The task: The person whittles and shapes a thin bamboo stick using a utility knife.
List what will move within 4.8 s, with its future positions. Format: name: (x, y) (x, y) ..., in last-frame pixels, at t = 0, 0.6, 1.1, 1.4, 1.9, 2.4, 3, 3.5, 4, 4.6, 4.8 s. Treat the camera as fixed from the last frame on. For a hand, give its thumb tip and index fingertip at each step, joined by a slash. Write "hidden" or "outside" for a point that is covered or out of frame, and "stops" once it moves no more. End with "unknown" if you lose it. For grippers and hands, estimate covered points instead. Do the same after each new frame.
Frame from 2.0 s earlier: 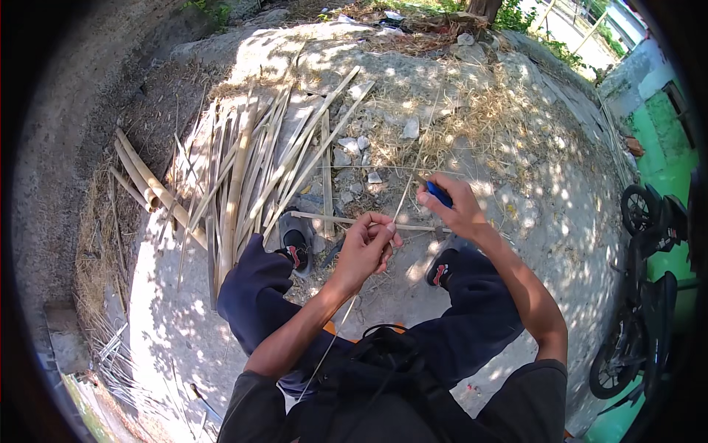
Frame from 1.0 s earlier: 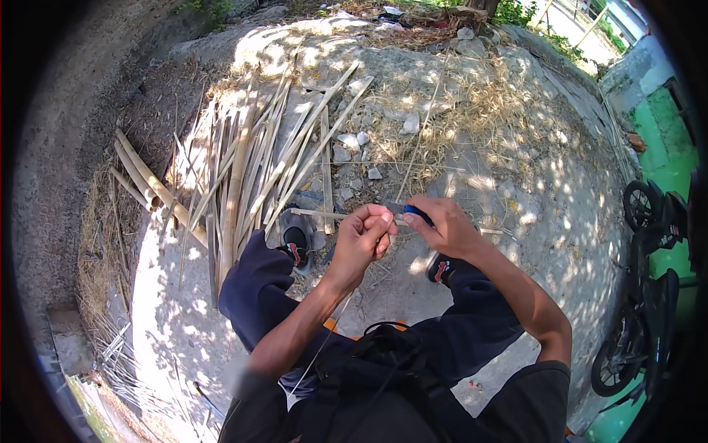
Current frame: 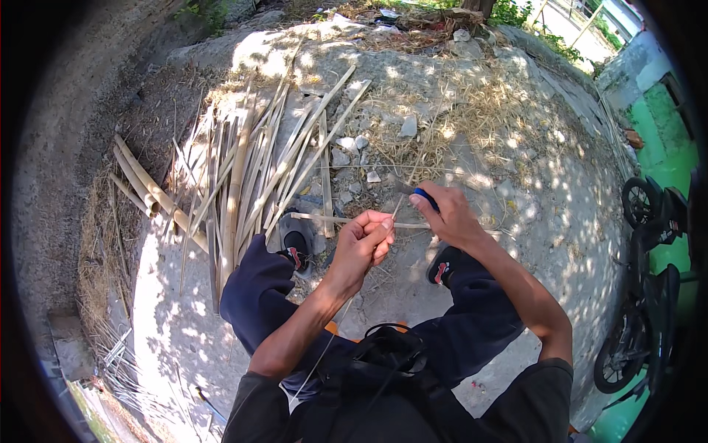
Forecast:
blue utility knife: (426, 198) (446, 178) (442, 184) (436, 186) (422, 205) (416, 214) (430, 198) (433, 191) (470, 163) (431, 191) (437, 184)
left hand: (388, 222)/(393, 222) (394, 228)/(399, 227) (398, 227)/(401, 219) (403, 222)/(408, 222) (392, 218)/(405, 224) (395, 221)/(405, 225) (395, 223)/(407, 230) (396, 225)/(407, 231) (388, 229)/(400, 235) (397, 221)/(402, 220) (392, 223)/(398, 224)
right hand: (414, 200)/(421, 196) (434, 176)/(439, 178) (421, 183)/(426, 186) (413, 190)/(411, 191) (412, 208)/(416, 204) (406, 219)/(412, 209) (418, 197)/(425, 195) (422, 192)/(429, 188) (460, 164)/(461, 166) (405, 199)/(408, 200) (413, 193)/(415, 193)

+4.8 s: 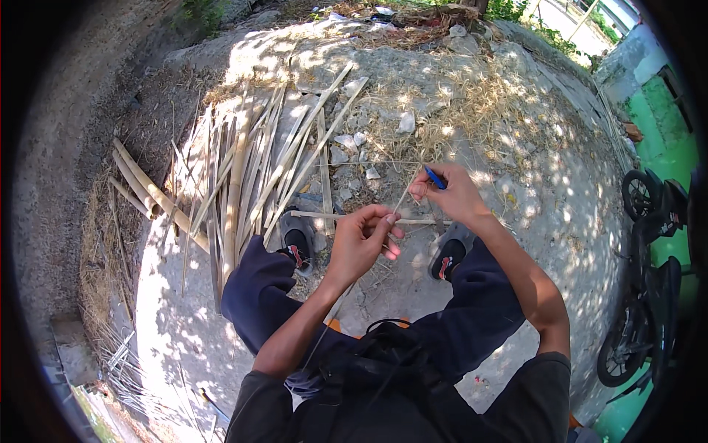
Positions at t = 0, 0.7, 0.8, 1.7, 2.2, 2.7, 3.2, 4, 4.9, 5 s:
blue utility knife: (436, 178) (427, 199) (424, 201) (453, 170) (452, 171) (421, 210) (421, 211) (470, 159) (452, 169) (443, 174)
left hand: (392, 217)/(398, 219) (395, 217)/(399, 220) (396, 217)/(400, 219) (406, 224)/(408, 221) (403, 223)/(407, 220) (397, 217)/(404, 220) (396, 221)/(401, 225) (396, 230)/(403, 228) (402, 223)/(401, 217) (403, 218)/(401, 216)
right hand: (412, 187)/(414, 188) (416, 203)/(418, 194) (413, 206)/(417, 197) (434, 172)/(434, 177) (436, 172)/(431, 174) (414, 218)/(418, 207) (412, 220)/(418, 209) (465, 155)/(467, 162) (433, 166)/(431, 171) (423, 174)/(423, 178)

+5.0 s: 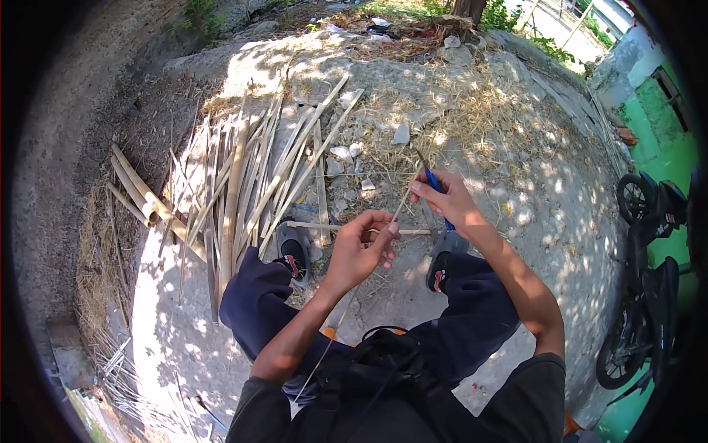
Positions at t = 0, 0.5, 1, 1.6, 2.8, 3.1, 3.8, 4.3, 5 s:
thin bamboo stick: (394, 220) (388, 221) (391, 223) (387, 222) (401, 228) (415, 234) (419, 233) (418, 238) (419, 244)
blue utility knife: (434, 184) (410, 215) (409, 220) (408, 215) (462, 176) (471, 177) (479, 175) (494, 173) (502, 174)
left hand: (395, 228)/(394, 225) (386, 221)/(391, 228) (389, 223)/(389, 234) (386, 222)/(390, 228) (398, 234)/(404, 241) (412, 241)/(417, 246) (416, 241)/(417, 234) (415, 247)/(415, 239) (417, 248)/(419, 246)
right hand: (414, 185)/(414, 189) (401, 220)/(405, 211) (399, 227)/(406, 218) (396, 219)/(405, 210) (444, 168)/(436, 168) (450, 166)/(445, 165) (459, 167)/(451, 155) (470, 162)/(471, 150) (481, 167)/(476, 152)

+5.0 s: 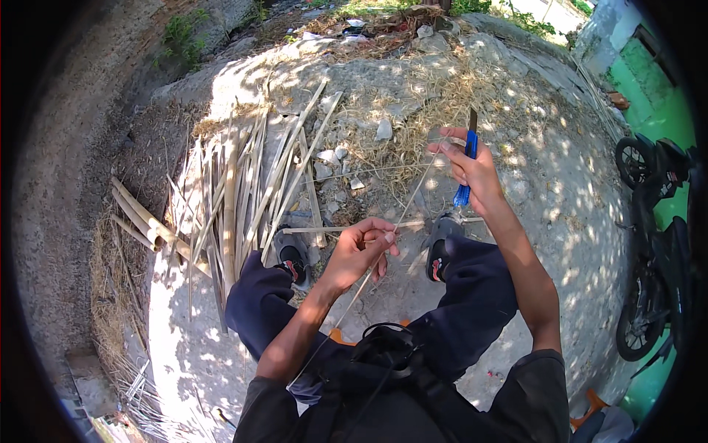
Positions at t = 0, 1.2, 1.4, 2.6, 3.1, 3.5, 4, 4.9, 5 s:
thin bamboo stick: (394, 231) (382, 220) (379, 223) (381, 223) (386, 222) (374, 220) (376, 224) (385, 229) (387, 230)
blue utility knife: (470, 150) (407, 212) (403, 217) (437, 171) (439, 169) (400, 206) (410, 189) (438, 165) (437, 165)
left hand: (391, 236)/(395, 234) (376, 223)/(383, 222) (374, 224)/(379, 228) (381, 230)/(380, 227) (383, 226)/(387, 223) (371, 220)/(379, 220) (373, 227)/(382, 228) (388, 230)/(390, 218) (388, 232)/(392, 222)
right hand: (446, 146)/(441, 132) (397, 221)/(403, 209) (393, 225)/(401, 214) (417, 169)/(425, 156) (410, 171)/(411, 162) (391, 210)/(397, 202) (400, 196)/(405, 188) (420, 163)/(418, 167) (418, 165)/(418, 168)

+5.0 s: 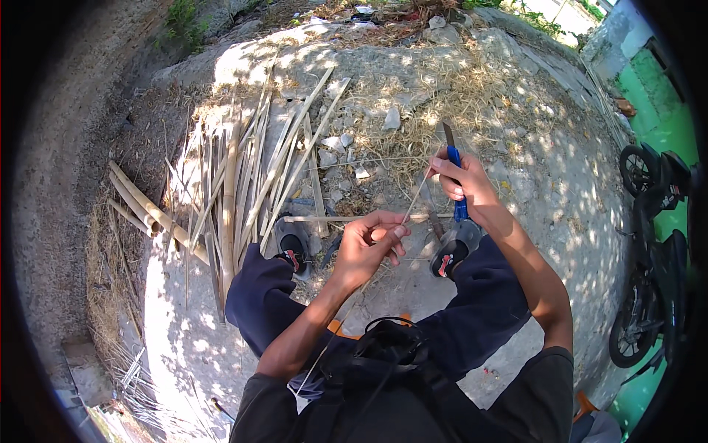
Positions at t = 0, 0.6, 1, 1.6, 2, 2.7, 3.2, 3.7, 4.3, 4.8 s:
thin bamboo stick: (399, 227) (383, 219) (387, 219) (384, 220) (394, 219) (388, 215) (375, 221) stops
blue utility knife: (455, 162) (430, 182) (415, 207) (454, 157) (440, 172) (423, 189) (403, 207) (402, 208) (415, 185) (431, 168)
left hand: (401, 229)/(405, 219) (386, 219)/(391, 212) (384, 220)/(391, 216) (385, 223)/(388, 218) (395, 222)/(394, 216) (387, 214)/(397, 221) (377, 211)/(388, 222) stops
right hand: (436, 160)/(435, 164) (416, 183)/(416, 183) (403, 213)/(409, 203) (439, 153)/(440, 162) (414, 173)/(417, 178) (400, 195)/(403, 190) (390, 215)/(397, 203) (392, 214)/(401, 207) (403, 185)/(411, 178) (419, 169)/(425, 169)

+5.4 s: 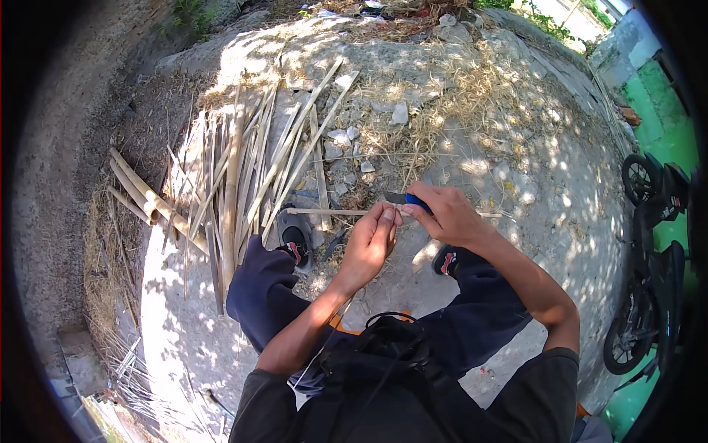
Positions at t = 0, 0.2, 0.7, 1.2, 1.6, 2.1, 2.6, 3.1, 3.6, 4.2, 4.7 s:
thin bamboo stick: (387, 219) (388, 220) (395, 226) (398, 228) (398, 233) (389, 236) (384, 236) stops
blue utility knife: (417, 203) (430, 181) (457, 158) (460, 159) (458, 162) (448, 174) (423, 204) (450, 171) (418, 202) (414, 201) (459, 155)
left hand: (391, 209)/(400, 224) (391, 214)/(398, 229) (402, 220)/(406, 225) (404, 221)/(407, 222) (409, 223)/(408, 213) (402, 222)/(408, 216) (393, 220)/(398, 211) (396, 221)/(401, 217) (391, 213)/(397, 213) stops
right hand: (408, 210)/(412, 197) (420, 184)/(425, 178) (441, 151)/(434, 158) (438, 157)/(436, 163) (435, 159)/(434, 163) (419, 180)/(418, 178) (411, 212)/(414, 195) (437, 167)/(442, 173) (408, 208)/(416, 199) (403, 208)/(414, 201) (443, 156)/(451, 162)

